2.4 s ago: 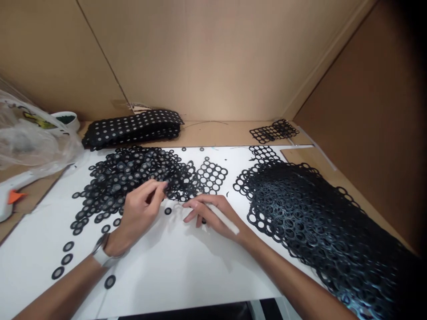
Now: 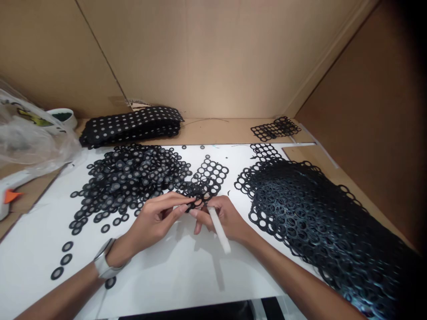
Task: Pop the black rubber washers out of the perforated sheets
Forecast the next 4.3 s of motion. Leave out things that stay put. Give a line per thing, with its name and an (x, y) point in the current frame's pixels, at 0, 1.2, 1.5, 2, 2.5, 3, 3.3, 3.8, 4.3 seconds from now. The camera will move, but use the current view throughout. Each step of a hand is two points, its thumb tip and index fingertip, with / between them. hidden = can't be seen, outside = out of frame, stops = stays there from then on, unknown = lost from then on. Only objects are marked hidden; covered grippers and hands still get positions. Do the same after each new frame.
white craft knife: (220, 229) (223, 216) (288, 228) (314, 235) (335, 240) (237, 181) (234, 180) (236, 177) (201, 237)
nearly emptied black rubber lattice: (207, 183) (204, 183) (213, 191) hidden hidden hidden hidden hidden hidden
black rubber sheet full of washers: (132, 122) (132, 122) (132, 122) (132, 122) (132, 122) (136, 122) (135, 120) (114, 78) (151, 156)
left hand: (184, 206)/(196, 201) (133, 162)/(139, 159) (137, 167)/(143, 159) (140, 169)/(143, 162) (137, 158)/(139, 149) (142, 119)/(142, 122) (136, 113)/(138, 119) (95, 40)/(98, 50) (102, 110)/(128, 117)
right hand: (188, 216)/(194, 232) (196, 217)/(198, 218) (242, 222)/(240, 227) unknown

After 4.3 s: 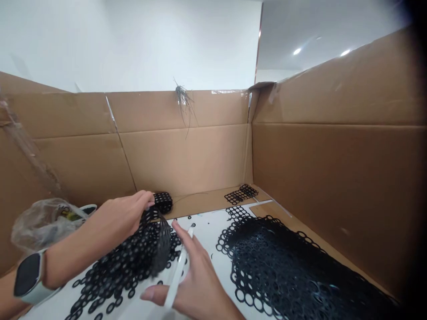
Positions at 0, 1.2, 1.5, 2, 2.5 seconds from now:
white craft knife: (179, 270) outside stops
black rubber sheet full of washers: (151, 231) outside outside outside outside
pile of black rubber washers: (120, 265) (129, 265) (116, 276) (116, 259) (137, 251)
left hand: (140, 208)/(148, 208) (125, 285)/(133, 257) (166, 287)/(173, 261) (175, 233)/(175, 224) (158, 215)/(156, 209)
right hand: (146, 297)/(175, 221) outside/(242, 319) outside/(242, 314) stops

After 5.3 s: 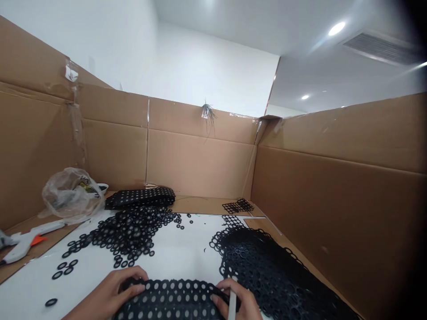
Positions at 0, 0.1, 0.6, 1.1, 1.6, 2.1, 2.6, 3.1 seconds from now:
white craft knife: (233, 302) (226, 300) (213, 290) (214, 292) (220, 285) (218, 284) (215, 280) (217, 280)
black rubber sheet full of washers: (172, 300) (167, 299) (159, 297) (157, 302) (160, 302) (165, 302) (165, 299) (169, 298)
left hand: (145, 283)/(148, 284) (143, 275)/(148, 278) (163, 254)/(165, 251) (147, 232)/(148, 229) (149, 232)/(152, 240) (152, 239)/(149, 241) (143, 232)/(142, 228) (141, 231)/(140, 229)
right hand: (213, 295)/(214, 293) (208, 296)/(209, 292) (202, 283)/(201, 280) (201, 282)/(201, 281) (208, 272)/(207, 263) (209, 275)/(206, 263) (209, 276)/(205, 267) (212, 273)/(208, 264)

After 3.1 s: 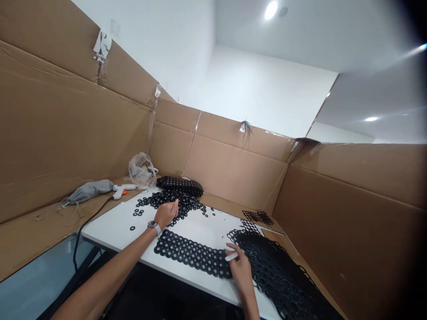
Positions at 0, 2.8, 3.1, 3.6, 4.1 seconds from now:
white craft knife: (232, 257) (244, 267) (254, 235) (208, 226) (201, 229)
black rubber sheet full of washers: (195, 254) (204, 258) (205, 258) (202, 257) (203, 255)
left hand: (182, 206)/(180, 204) (181, 241)/(177, 241) (190, 229)/(186, 229) (188, 227)/(180, 233) (188, 223)/(181, 231)
right hand: (229, 250)/(225, 245) (240, 262)/(237, 253) (242, 223)/(233, 229) (203, 217)/(196, 221) (199, 227)/(194, 230)

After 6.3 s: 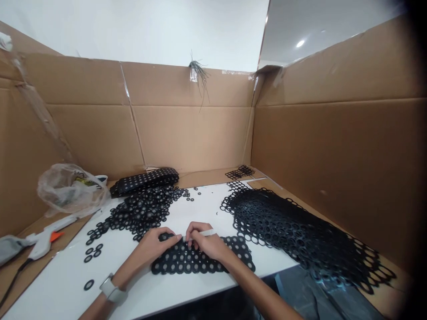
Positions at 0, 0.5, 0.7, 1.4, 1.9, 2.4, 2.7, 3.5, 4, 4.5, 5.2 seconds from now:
white craft knife: (202, 234) (236, 222) (247, 225) (257, 227) (255, 228) (260, 227) (275, 245) (258, 260) (255, 262) (263, 259) (240, 273)
black rubber sheet full of washers: (202, 255) (200, 253) (200, 252) (199, 252) (203, 253) (203, 250) (202, 255) (198, 256) (197, 256) (197, 255) (196, 266)
left hand: (179, 234)/(175, 241) (176, 236)/(174, 238) (176, 236)/(173, 238) (174, 236)/(169, 237) (184, 235)/(182, 230) (224, 237)/(219, 239) (227, 243)/(223, 243) (224, 250)/(223, 243) (226, 250)/(222, 244) (223, 250)/(220, 242) (226, 254)/(223, 242)
right hand: (191, 235)/(185, 241) (223, 207)/(218, 218) (234, 211)/(229, 223) (240, 211)/(236, 222) (239, 214)/(237, 222) (248, 213)/(245, 207) (254, 230)/(253, 230) (240, 254)/(241, 254) (238, 254)/(237, 255) (243, 252)/(240, 252) (230, 245)/(221, 237)

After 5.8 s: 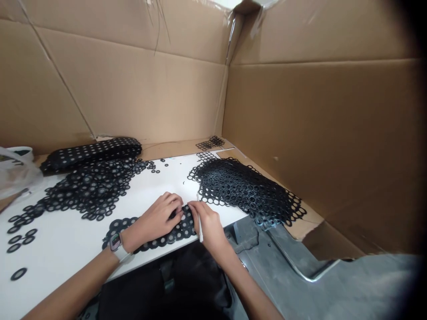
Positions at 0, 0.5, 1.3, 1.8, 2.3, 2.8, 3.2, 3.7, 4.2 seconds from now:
white craft knife: (200, 228) (203, 226) (212, 221) (190, 214) (163, 212) (155, 222) (167, 210) (171, 206) (165, 210)
right hand: (194, 208)/(186, 205) (194, 208)/(188, 206) (198, 206)/(193, 206) (172, 206)/(165, 210) (153, 213)/(148, 214) (145, 222)/(138, 222) (156, 210)/(153, 213) (159, 207)/(155, 209) (154, 213)/(154, 210)

